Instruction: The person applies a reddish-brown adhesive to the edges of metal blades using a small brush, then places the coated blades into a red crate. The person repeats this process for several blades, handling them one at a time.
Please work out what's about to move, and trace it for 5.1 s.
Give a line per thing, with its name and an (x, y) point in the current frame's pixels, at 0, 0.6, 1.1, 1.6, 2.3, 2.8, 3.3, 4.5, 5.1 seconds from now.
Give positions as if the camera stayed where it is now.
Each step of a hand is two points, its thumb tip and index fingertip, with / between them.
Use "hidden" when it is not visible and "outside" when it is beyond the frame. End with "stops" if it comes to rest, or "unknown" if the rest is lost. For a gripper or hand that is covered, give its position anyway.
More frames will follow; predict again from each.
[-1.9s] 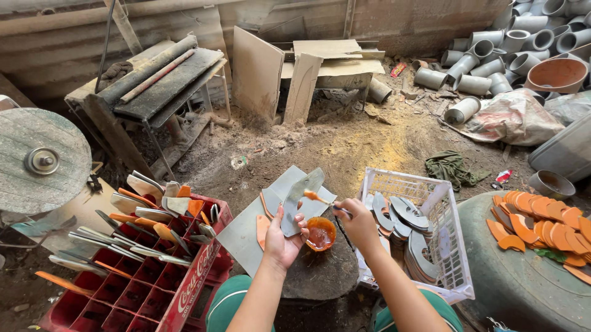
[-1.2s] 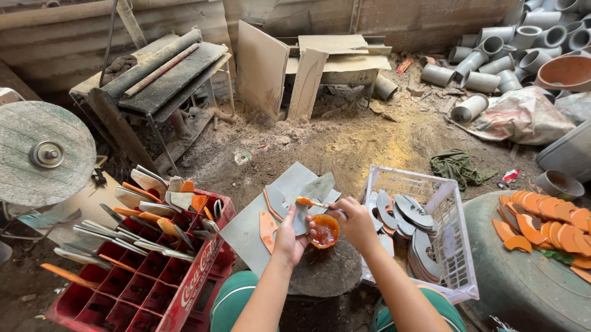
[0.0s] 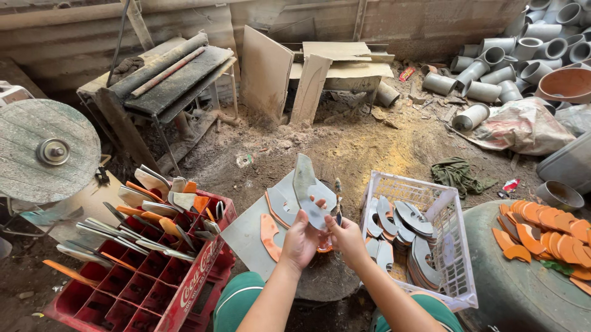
curved grey blade: (304, 189) (307, 192) (321, 202) (335, 229) (307, 217) (311, 213) (305, 209) (312, 207) (311, 206)
orange-tipped toothbrush: (338, 201) (347, 194) (358, 185) (354, 191) (333, 238) (353, 210) (341, 217) (336, 207) (353, 206)
left hand: (299, 207)/(311, 196) (307, 212)/(316, 198) (316, 233)/(308, 199) (313, 237)/(324, 220) (295, 233)/(296, 218) (298, 229)/(295, 214) (298, 226)/(292, 215) (295, 220)/(299, 210) (295, 222)/(298, 209)
right hand: (330, 216)/(327, 228) (335, 212)/(333, 216) (350, 205)/(353, 208) (354, 211)/(357, 217) (341, 243)/(345, 240) (360, 222)/(363, 217) (350, 226)/(353, 222) (342, 219)/(345, 218) (360, 215)/(360, 217)

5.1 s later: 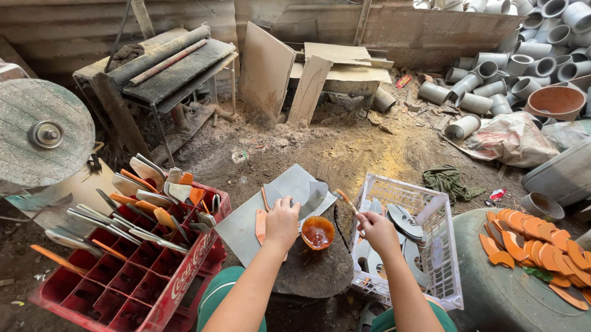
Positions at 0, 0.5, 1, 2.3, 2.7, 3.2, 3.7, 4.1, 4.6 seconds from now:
curved grey blade: (310, 205) (306, 207) (317, 210) (322, 202) (322, 201) (323, 203) (308, 198) (315, 206) (318, 207)
orange-tipped toothbrush: (352, 207) (352, 198) (342, 208) (349, 202) (349, 202) (355, 195) (341, 209) (341, 204) (342, 203)
right hand: (358, 217)/(358, 218) (362, 214)/(357, 211) (347, 218)/(349, 217) (352, 215)/(355, 211) (352, 215)/(354, 213) (358, 208)/(362, 206) (353, 221)/(349, 223) (346, 213)/(351, 207) (347, 213)/(350, 208)

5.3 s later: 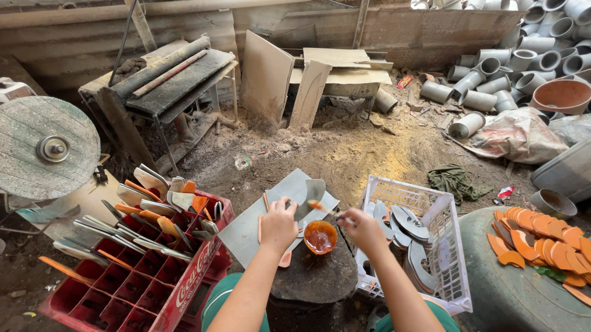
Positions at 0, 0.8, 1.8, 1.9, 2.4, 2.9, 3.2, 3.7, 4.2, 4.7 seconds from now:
curved grey blade: (308, 201) (300, 202) (316, 213) (317, 212) (314, 214) (299, 205) (302, 218) (291, 230) (293, 229) (308, 238)
orange-tipped toothbrush: (330, 212) (349, 200) (346, 202) (347, 202) (339, 209) (334, 228) (328, 234) (341, 215) (341, 202) (331, 224)
left hand: (293, 222)/(296, 206) (288, 223)/(288, 210) (296, 228)/(303, 214) (295, 231)/(303, 216) (291, 231)/(299, 217) (302, 210)/(303, 207) (294, 220)/(306, 216) (282, 236)/(296, 228) (281, 236)/(298, 228) (295, 238)/(315, 235)
right hand: (339, 223)/(339, 221) (353, 215)/(353, 212) (351, 212)/(355, 209) (353, 211)/(357, 208) (343, 217)/(349, 215) (341, 235)/(346, 232) (338, 240)/(342, 237) (349, 226)/(353, 220) (353, 219)/(348, 218) (341, 232)/(342, 227)

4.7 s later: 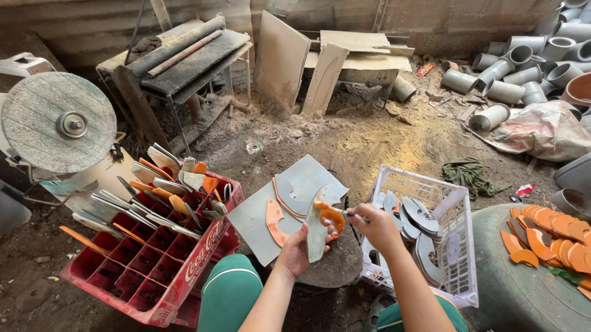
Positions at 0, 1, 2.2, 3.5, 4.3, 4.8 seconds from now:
curved grey blade: (316, 224) (318, 196) (316, 195) (322, 198) (310, 190) (316, 192)
orange-tipped toothbrush: (340, 211) (343, 197) (344, 207) (347, 189) (343, 212) (342, 203)
left hand: (303, 223)/(323, 221) (307, 193)/(324, 194) (306, 193)/(323, 194) (311, 196)/(328, 196) (296, 189)/(315, 188) (303, 192)/(322, 194)
right hand: (349, 220)/(351, 215) (350, 208)/(355, 206) (349, 214)/(354, 214) (347, 204)/(350, 204) (352, 223)/(356, 223) (347, 216)/(351, 207)

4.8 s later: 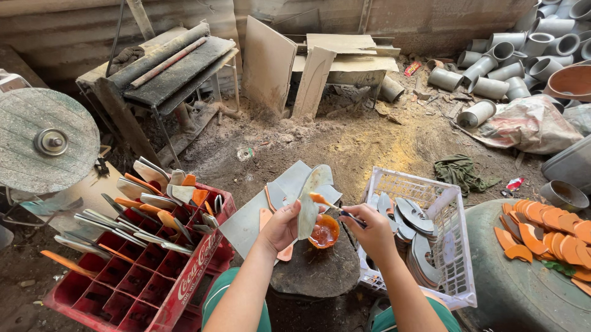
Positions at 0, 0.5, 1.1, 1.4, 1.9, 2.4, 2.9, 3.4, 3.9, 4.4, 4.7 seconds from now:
orange-tipped toothbrush: (336, 208) (332, 205) (339, 191) (335, 192) (345, 184) (354, 183) (337, 193) (342, 191) (351, 186) (358, 187) (338, 226)
right hand: (341, 221)/(345, 212) (342, 213)/(346, 208) (342, 205)/(347, 202) (340, 204)/(344, 202) (354, 199)/(348, 201) (362, 198)/(358, 199) (343, 204)/(349, 200) (342, 203)/(350, 203) (351, 201)/(356, 196) (356, 199)/(364, 195) (341, 231)/(356, 220)

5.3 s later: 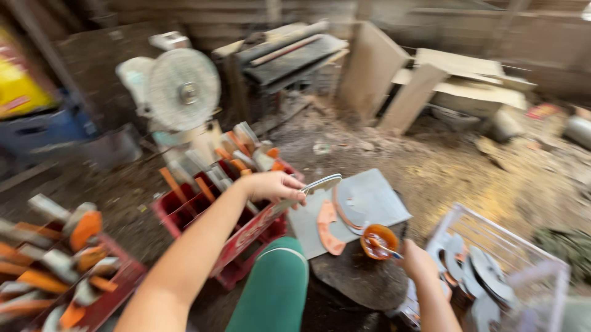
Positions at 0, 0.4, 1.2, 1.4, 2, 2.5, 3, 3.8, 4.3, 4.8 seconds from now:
curved grey blade: (312, 187) (224, 186) (205, 197) (209, 198) (213, 200) (214, 201) (212, 200) (206, 190) (214, 185) (215, 184)
orange-tipped toothbrush: (388, 250) (394, 248) (370, 233) (362, 229) stops
left hand: (303, 196)/(307, 198) (217, 199)/(228, 152) (187, 211)/(199, 166) (192, 211)/(202, 172) (197, 205)/(207, 184) (195, 213)/(217, 178) (199, 211)/(224, 171) (183, 166)/(169, 145) (208, 177)/(207, 167) (207, 172)/(206, 166)
right hand: (397, 262)/(405, 251) (391, 260)/(407, 244) (322, 203)/(325, 193) (233, 183)/(236, 175) (210, 216)/(213, 196) (213, 215)/(211, 197) (212, 212)/(214, 198) (213, 208)/(217, 195) (223, 203)/(226, 191) (221, 200)/(225, 183)

